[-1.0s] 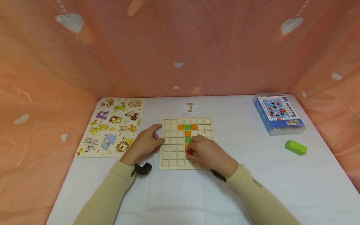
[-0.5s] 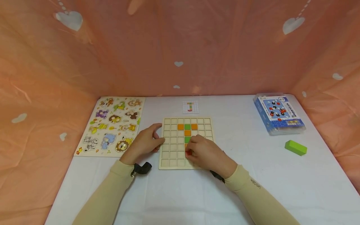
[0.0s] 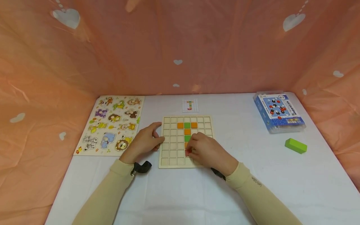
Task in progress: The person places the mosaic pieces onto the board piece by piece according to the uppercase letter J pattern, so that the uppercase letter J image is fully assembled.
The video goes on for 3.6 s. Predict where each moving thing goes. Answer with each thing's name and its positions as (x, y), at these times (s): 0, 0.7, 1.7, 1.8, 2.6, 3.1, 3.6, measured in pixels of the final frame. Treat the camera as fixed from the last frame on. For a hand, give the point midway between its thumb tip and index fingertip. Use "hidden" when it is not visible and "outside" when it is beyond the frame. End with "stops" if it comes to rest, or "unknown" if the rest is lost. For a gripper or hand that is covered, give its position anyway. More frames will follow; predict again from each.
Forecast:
red quarter-circle mosaic piece: hidden hidden (224, 153) (223, 153) (223, 150) (203, 144) (180, 151)
right hand: (187, 155) (187, 154) (223, 154) (223, 154) (222, 152) (201, 146) (180, 153)

